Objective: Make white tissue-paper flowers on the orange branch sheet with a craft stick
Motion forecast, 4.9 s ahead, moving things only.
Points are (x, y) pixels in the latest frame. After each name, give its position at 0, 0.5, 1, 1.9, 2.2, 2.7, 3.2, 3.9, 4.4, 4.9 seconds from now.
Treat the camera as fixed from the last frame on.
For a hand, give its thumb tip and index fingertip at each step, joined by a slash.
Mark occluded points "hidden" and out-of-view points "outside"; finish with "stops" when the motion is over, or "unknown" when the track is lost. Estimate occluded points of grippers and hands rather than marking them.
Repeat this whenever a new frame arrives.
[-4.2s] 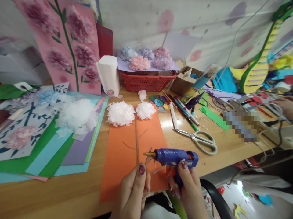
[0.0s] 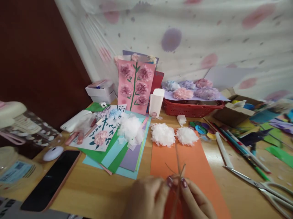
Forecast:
wooden craft stick: (179, 189) (178, 187) (176, 185) (176, 196) (176, 199) (175, 209) (178, 208) (174, 195) (180, 198) (179, 197)
small white tissue scrap: hidden (116, 129) (147, 168) (172, 185) (175, 188) (175, 193) (152, 175) (168, 187) (165, 183) (176, 185)
left hand: (155, 173)/(159, 185) (111, 131)/(112, 133) (140, 165)/(134, 161) (161, 179)/(153, 160) (172, 186)/(158, 165) (171, 192)/(154, 171) (145, 168)/(133, 163) (166, 184)/(148, 170) (162, 179)/(141, 172) (168, 185)/(152, 170)

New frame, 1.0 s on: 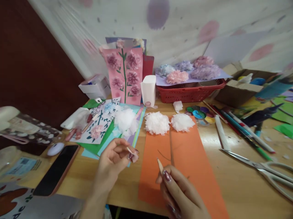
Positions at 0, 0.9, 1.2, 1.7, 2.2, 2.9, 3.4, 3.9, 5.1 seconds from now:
wooden craft stick: (162, 170) (162, 180) (161, 183) (161, 192) (162, 190) (159, 179) (163, 182) (163, 181) (159, 185)
small white tissue scrap: (134, 156) (157, 170) (159, 173) (155, 178) (137, 162) (154, 172) (150, 168) (160, 170) (154, 181)
left hand: (127, 153)/(122, 150) (145, 165)/(141, 149) (153, 172)/(146, 152) (151, 177)/(139, 158) (129, 156)/(120, 152) (150, 170)/(137, 157) (147, 165)/(129, 160) (151, 170)/(140, 158) (148, 171)/(156, 178)
right hand: (158, 171)/(151, 186) (160, 180)/(155, 197) (159, 185)/(155, 202) (154, 188)/(162, 213) (157, 192)/(172, 218) (153, 177)/(159, 203) (160, 180)/(165, 211) (160, 179)/(169, 211) (154, 184)/(161, 218)

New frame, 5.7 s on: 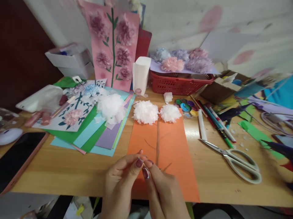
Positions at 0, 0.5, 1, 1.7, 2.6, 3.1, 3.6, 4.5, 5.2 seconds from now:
wooden craft stick: (146, 170) outside hidden hidden hidden hidden hidden hidden hidden
small white tissue scrap: (143, 165) (131, 177) (159, 185) (190, 195) (181, 193) hidden hidden hidden hidden
left hand: (136, 160)/(138, 162) (130, 157)/(118, 175) (217, 180)/(222, 178) (182, 179)/(179, 193) (176, 187)/(167, 189) outside/(193, 205) (197, 218)/outside (158, 211)/(168, 189) (174, 207)/(177, 185)

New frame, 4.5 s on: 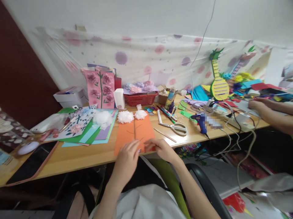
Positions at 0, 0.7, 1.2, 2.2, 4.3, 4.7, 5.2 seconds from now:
white tissue sheet: (159, 116) (159, 114) (156, 111) (137, 159) hidden (131, 165) (137, 167)
squarish white tissue piece: hidden hidden hidden hidden (141, 132) (150, 130) (150, 130)
left hand: (133, 153)/(138, 144) (146, 158)/(146, 145) (140, 152)/(137, 143) (133, 157)/(132, 154) unknown
right hand: (152, 149)/(140, 143) (153, 117)/(154, 115) (150, 117)/(151, 116) (137, 155)/(138, 159) (136, 122)/(140, 121) (127, 158)/(123, 159) (144, 149)/(143, 158)

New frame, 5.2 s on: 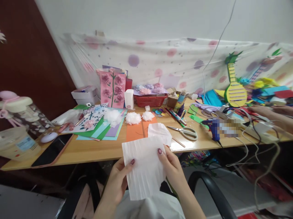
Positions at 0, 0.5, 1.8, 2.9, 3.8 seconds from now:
white tissue sheet: (144, 167) (145, 166) (96, 150) (125, 140) (126, 148)
crumpled white tissue piece: hidden hidden (149, 132) (131, 130) (131, 130)
left hand: (132, 162)/(130, 156) (122, 155)/(122, 159) (88, 141)/(87, 145) (114, 141)/(110, 145) (117, 146)/(119, 148)
right hand: (154, 150)/(151, 159) (160, 147)/(154, 150) (145, 118)/(149, 120) (133, 131)/(132, 139) (124, 141)/(127, 149)

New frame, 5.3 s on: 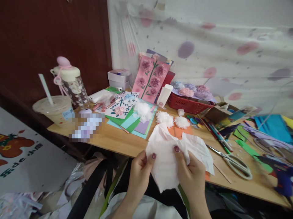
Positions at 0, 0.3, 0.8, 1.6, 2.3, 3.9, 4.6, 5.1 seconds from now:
white tissue sheet: (165, 163) (166, 165) (170, 171) (168, 178) (174, 174) (185, 196) (185, 194) (182, 184)
left hand: (152, 154)/(152, 161) (143, 151)/(140, 157) (153, 155)/(151, 163) (144, 154)/(144, 149) (154, 160)/(145, 144) unknown
right hand: (171, 149)/(177, 167) (181, 147)/(184, 164) (176, 152)/(179, 169) (183, 170)/(187, 191) (184, 170)/(190, 194) (192, 173)/(200, 198) (194, 170)/(193, 192) (198, 170)/(186, 171)

